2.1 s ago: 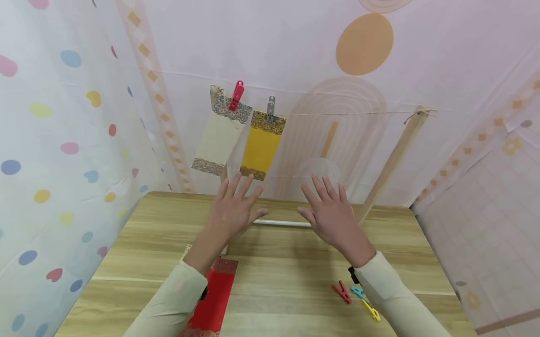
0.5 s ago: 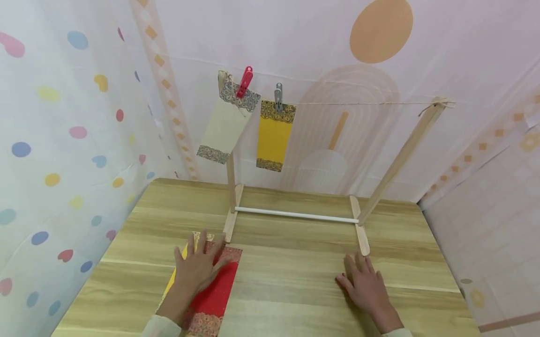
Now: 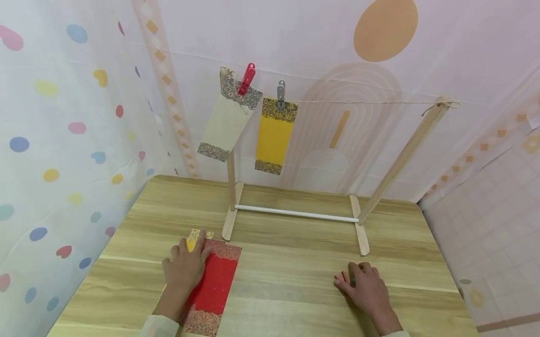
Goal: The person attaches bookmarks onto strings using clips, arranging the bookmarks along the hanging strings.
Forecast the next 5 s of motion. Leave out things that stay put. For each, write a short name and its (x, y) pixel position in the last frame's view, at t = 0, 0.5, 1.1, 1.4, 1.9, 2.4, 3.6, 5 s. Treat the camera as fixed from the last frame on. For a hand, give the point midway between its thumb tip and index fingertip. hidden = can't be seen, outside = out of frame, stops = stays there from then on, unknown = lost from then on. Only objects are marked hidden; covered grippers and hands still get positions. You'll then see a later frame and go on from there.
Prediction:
yellow bookmark with patterned ends: (192, 245) (191, 245) (188, 245) (186, 245) (182, 248) (184, 255) (246, 224) (285, 198)
red clip: (343, 278) (347, 276) (347, 273) (347, 268) (349, 267) (350, 259) (341, 246) (337, 194)
left hand: (196, 239) (179, 245) (178, 252) (178, 248) (169, 245) (159, 233) (213, 207) (247, 179)
right hand: (329, 273) (331, 279) (329, 272) (330, 268) (333, 265) (331, 256) (326, 240) (321, 190)

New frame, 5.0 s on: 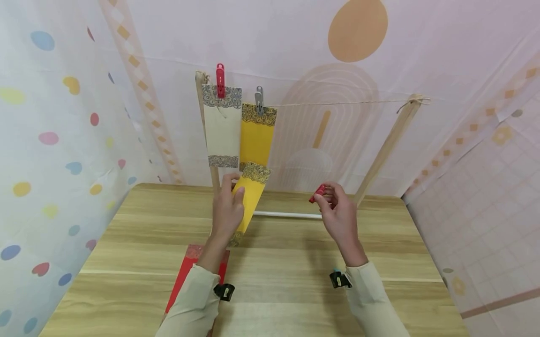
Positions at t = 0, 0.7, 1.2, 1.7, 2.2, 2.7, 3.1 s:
yellow bookmark with patterned ends: (247, 201) (262, 184) (271, 173) (276, 166) (282, 154) (283, 148) (283, 145)
red clip: (318, 194) (309, 169) (303, 150) (301, 132) (301, 117) (306, 103) (303, 99)
left hand: (230, 182) (243, 165) (251, 155) (257, 148) (260, 138) (259, 132) (260, 128)
right hand: (305, 190) (297, 167) (292, 149) (292, 132) (295, 118) (297, 104) (295, 99)

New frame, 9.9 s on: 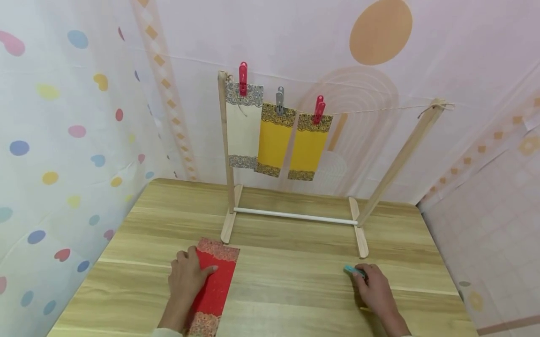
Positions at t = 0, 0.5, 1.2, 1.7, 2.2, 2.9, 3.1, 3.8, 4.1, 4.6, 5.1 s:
red bookmark with dark ends: (207, 285) (206, 283) (202, 268) (235, 252) (254, 252) (291, 240) (301, 236) (312, 215) (313, 208) (320, 195) (327, 183)
light blue clip: (353, 271) (353, 266) (356, 264) (363, 248) (365, 234) (370, 210) (373, 200) (372, 180) (374, 172) (378, 158) (378, 143)
left hand: (194, 259) (181, 256) (179, 239) (205, 227) (220, 222) (243, 210) (250, 204) (269, 188) (274, 181) (284, 171) (294, 160)
right hand: (341, 269) (344, 260) (342, 257) (351, 241) (355, 226) (359, 201) (361, 192) (360, 173) (361, 164) (366, 150) (364, 136)

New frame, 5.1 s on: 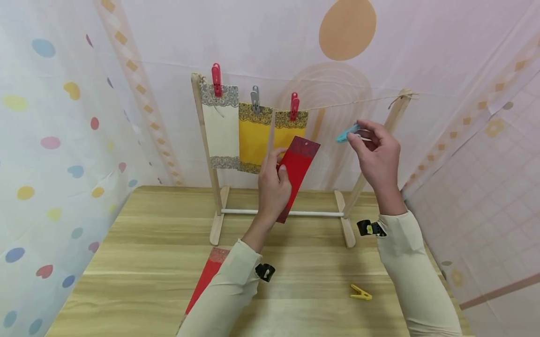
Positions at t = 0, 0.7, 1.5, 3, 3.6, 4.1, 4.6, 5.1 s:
red bookmark with dark ends: (294, 176) (300, 167) (304, 153) (315, 147) (317, 146) stops
light blue clip: (347, 135) (336, 127) (328, 111) stops
left hand: (274, 158) (279, 148) (281, 135) (292, 129) (293, 129) (294, 136) (270, 150) (233, 153)
right hand: (339, 129) (327, 124) (323, 106) (325, 96) (320, 98) (325, 95) (328, 120) (321, 148)

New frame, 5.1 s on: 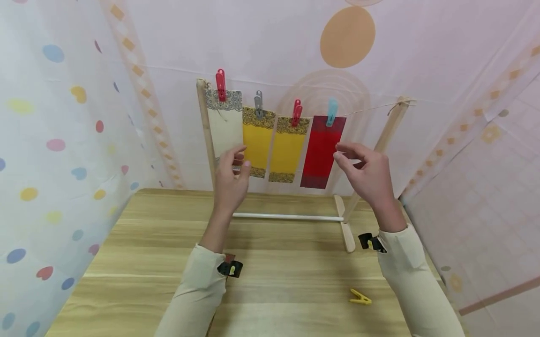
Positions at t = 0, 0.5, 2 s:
left hand: (236, 155) (217, 174) (223, 250)
right hand: (323, 151) (321, 173) (313, 263)

